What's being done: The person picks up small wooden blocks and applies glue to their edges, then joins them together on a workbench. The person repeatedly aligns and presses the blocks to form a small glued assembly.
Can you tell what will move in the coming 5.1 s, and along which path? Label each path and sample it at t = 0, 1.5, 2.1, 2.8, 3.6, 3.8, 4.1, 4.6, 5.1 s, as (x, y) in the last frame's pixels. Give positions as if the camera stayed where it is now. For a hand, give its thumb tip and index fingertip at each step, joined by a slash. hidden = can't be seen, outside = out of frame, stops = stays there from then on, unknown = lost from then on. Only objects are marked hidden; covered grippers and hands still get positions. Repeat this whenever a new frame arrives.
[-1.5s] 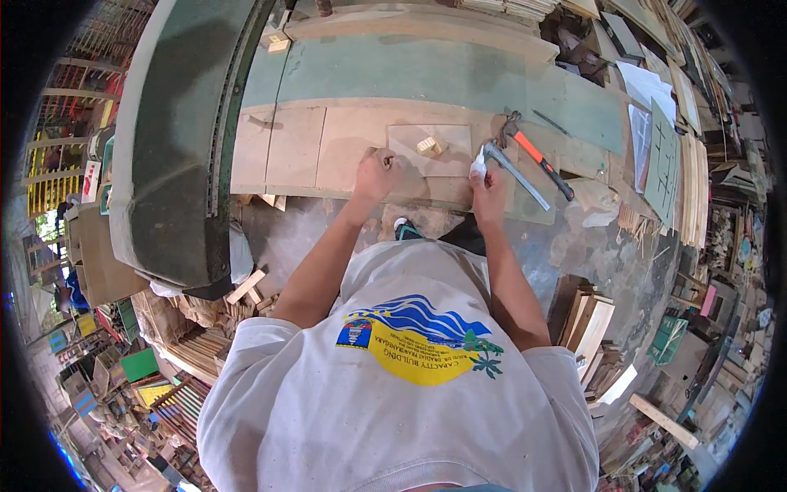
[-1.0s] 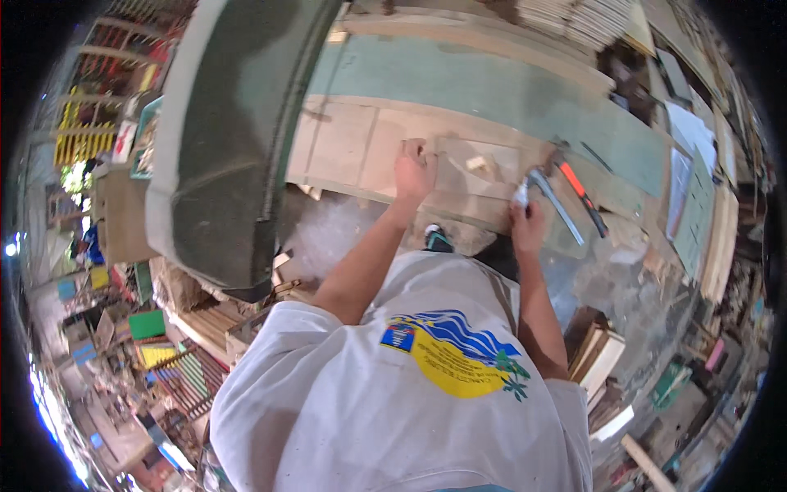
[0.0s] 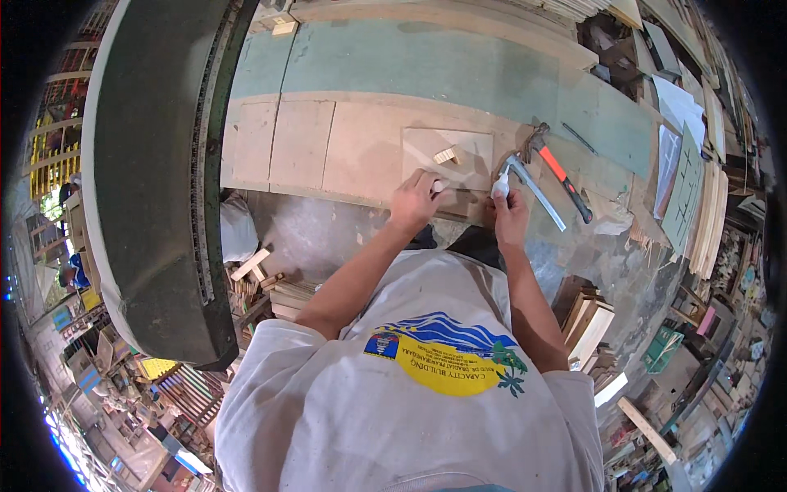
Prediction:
small white glue bottle: (500, 186) (500, 187) (500, 185) (506, 141) stops
short wooden dowel: (438, 187) (452, 164) (454, 164) (388, 162) (376, 158) stops
pale wooden block: (444, 156) (444, 156) (444, 156) (444, 156) (422, 149) (418, 155) (418, 152) (442, 146) (447, 151)
brown wooden block: (456, 155) (456, 155) (456, 155) (456, 155) (471, 152) (486, 155) (486, 161) (464, 155) (464, 154)
left hand: (446, 191)/(437, 179) (450, 175)/(439, 153) (454, 174)/(441, 146) (387, 148)/(377, 141) (423, 159)/(417, 147) (418, 167)/(412, 152) (419, 165)/(412, 150) (438, 157)/(435, 142) (443, 161)/(441, 149)
right hand: (497, 191)/(496, 194) (496, 192)/(495, 193) (496, 189)/(495, 193) (469, 166)/(479, 149) (470, 159)/(481, 164) (481, 163)/(492, 163) (482, 169)/(493, 164) (461, 165)/(471, 159) (457, 162)/(469, 157)

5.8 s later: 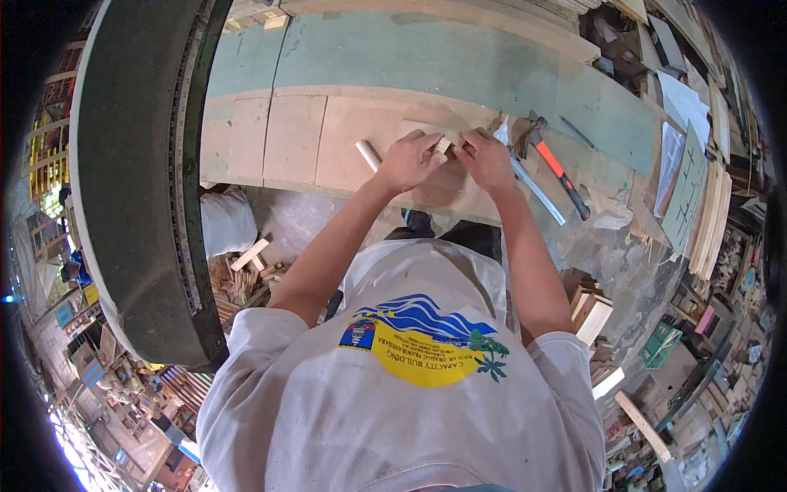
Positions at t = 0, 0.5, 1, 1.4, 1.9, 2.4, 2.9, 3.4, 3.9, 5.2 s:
pale wooden block: (443, 145) (442, 148) (444, 149) (445, 150) (455, 158) (488, 211) (460, 171) (471, 168) stops
brown wooden block: (454, 139) (453, 139) (452, 140) (453, 140) (461, 143) (494, 183) (466, 165) (473, 158) stops
left hand: (445, 158)/(439, 136) (450, 162)/(438, 140) (450, 161)/(438, 141) (449, 160)/(440, 143) (450, 174)/(438, 137) (462, 229)/(456, 165) (443, 189)/(435, 167) (469, 182)/(461, 172) stops
right hand: (457, 150)/(463, 138) (455, 151)/(458, 135) (456, 149)/(457, 134) (455, 158)/(458, 133) (447, 172)/(463, 136) (468, 237)/(508, 167) (461, 181)/(461, 140) (473, 180)/(470, 141) (473, 182)/(471, 147) (477, 171)/(468, 155)

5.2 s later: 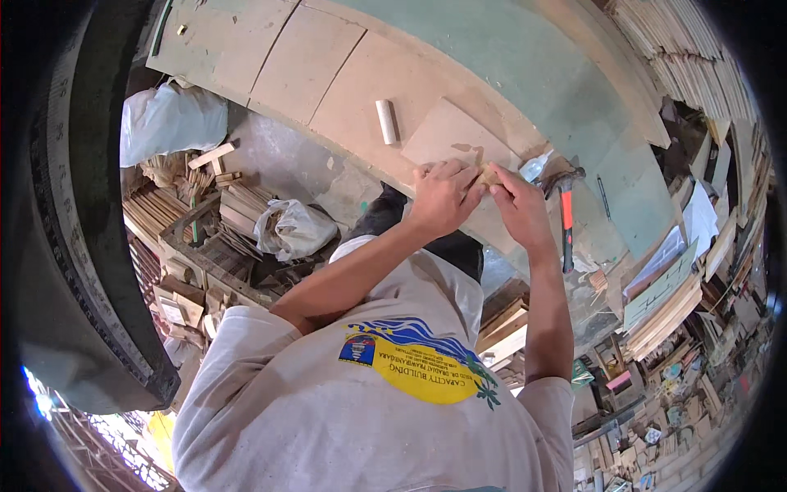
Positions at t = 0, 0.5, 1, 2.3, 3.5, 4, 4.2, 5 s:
small white glue bottle: (534, 169) (534, 169) (534, 169) (534, 169) (473, 313) (445, 321) (452, 330) (466, 368)
pale wooden block: (486, 178) (486, 178) (484, 175) (508, 200) (535, 344) (547, 363) (552, 365) (481, 355)
brown wooden block: (492, 171) (492, 172) (490, 170) (516, 187) (555, 322) (543, 335) (541, 337) (510, 338)
left hand: (480, 190)/(478, 172) (480, 190)/(479, 175) (479, 187)/(478, 167) (461, 159)/(457, 152) (451, 303)/(464, 285) (426, 314)/(433, 295) (435, 323)/(441, 305) (440, 356)/(465, 342)
right hand: (495, 187)/(493, 165) (473, 192)/(495, 165) (479, 183)/(492, 163) (491, 200)/(532, 173) (504, 366)/(590, 305) (540, 401)/(595, 315) (558, 401)/(597, 315) (447, 347)/(539, 338)

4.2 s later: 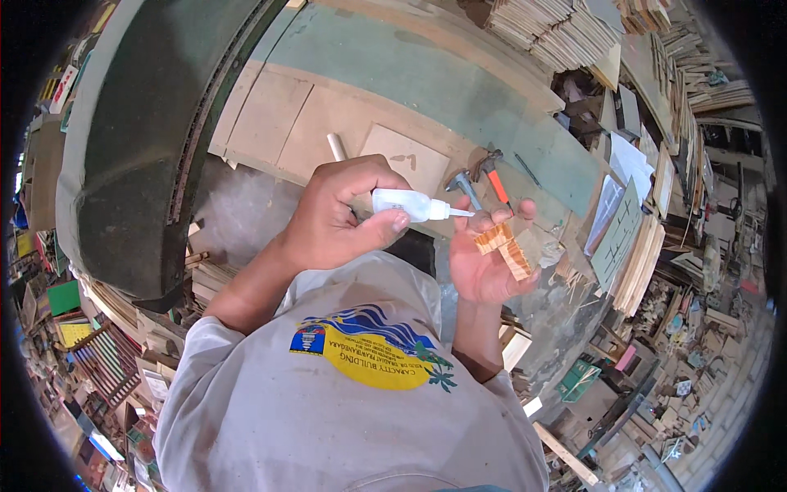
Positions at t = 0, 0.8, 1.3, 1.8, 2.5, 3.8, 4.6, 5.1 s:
small white glue bottle: (411, 205) (436, 242) (446, 241) (434, 234) (417, 231) (423, 222) (406, 213) (387, 167)
pale wooden block: (518, 257) (452, 267) (450, 266) (463, 266) (458, 263) (428, 245) (450, 250) (485, 229)
brown wooden block: (496, 236) (470, 242) (469, 242) (476, 240) (469, 236) (440, 234) (464, 225) (476, 209)
left hand: (400, 218)/(400, 202) (414, 255)/(427, 225) (419, 251)/(438, 227) (408, 245)/(423, 219) (389, 240)/(407, 215) (391, 226)/(419, 209) (391, 220)/(398, 203) (381, 179)/(382, 167)
right hand: (543, 287)/(531, 201) (424, 280)/(489, 223) (423, 280)/(484, 222) (433, 287)/(498, 220) (426, 283)/(489, 220) (419, 253)/(449, 171) (425, 265)/(488, 202) (487, 242)/(501, 193)

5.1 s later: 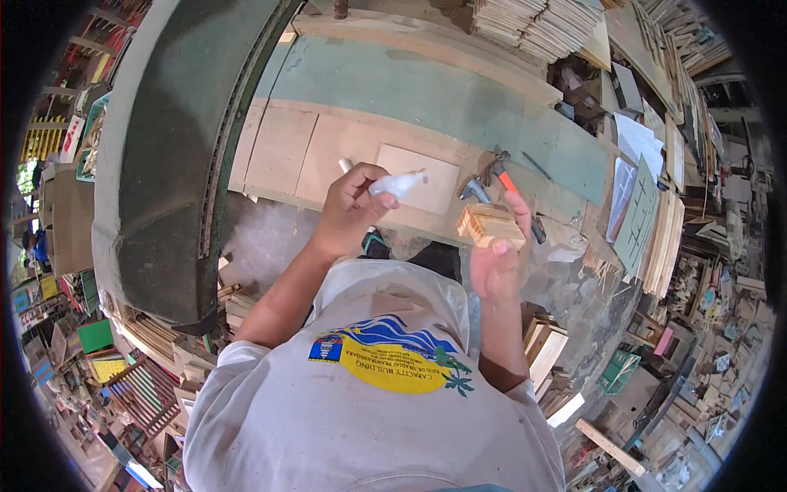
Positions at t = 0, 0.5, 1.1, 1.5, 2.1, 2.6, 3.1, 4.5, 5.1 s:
small white glue bottle: (396, 186) (345, 152) (336, 142) stops
pale wooden block: (496, 231) (480, 233) (482, 238) (474, 240) (464, 248) (467, 243) (484, 226) (417, 182) (414, 172)
brown wooden block: (484, 214) (495, 229) (490, 218) (479, 219) (468, 228) (472, 223) (501, 209) (425, 173) (427, 173)
left hand: (393, 198)/(392, 186) (346, 158)/(343, 157) (375, 165)/(360, 146) (454, 272)/(465, 214) (439, 271)/(451, 223) (441, 266)/(451, 221) (459, 236)/(458, 226) (395, 213)/(389, 210) (404, 178)/(403, 169)
right hand: (497, 244)/(507, 194) (524, 236)/(508, 209) (464, 255)/(509, 216) (451, 269)/(497, 214) (444, 275)/(463, 228) (447, 272)/(463, 224) (455, 239)/(500, 208) (420, 196)/(434, 164) (423, 187)/(431, 176)

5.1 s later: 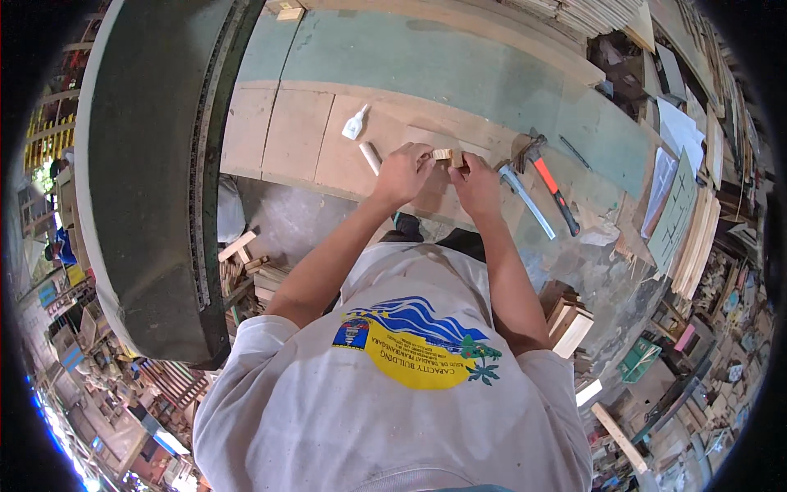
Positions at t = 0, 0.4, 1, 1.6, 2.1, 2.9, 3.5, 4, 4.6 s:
short wooden dowel: (370, 157) (370, 157) (371, 153) (437, 189) (455, 179) (454, 166) (451, 168) stops
left hand: (431, 161)/(430, 151) (431, 159)/(430, 146) (380, 155)/(359, 143) (429, 199)/(427, 183) (432, 173)/(432, 141) (445, 177)/(446, 136) (439, 171)/(455, 145) (440, 172)/(450, 148) (439, 172)/(450, 150)
right hand: (452, 170)/(461, 158) (453, 169)/(462, 159) (453, 162)/(460, 149) (433, 199)/(436, 191) (448, 179)/(455, 169) (454, 173)/(457, 168) (450, 177)/(461, 153) (448, 177)/(460, 165) (451, 177)/(461, 151)

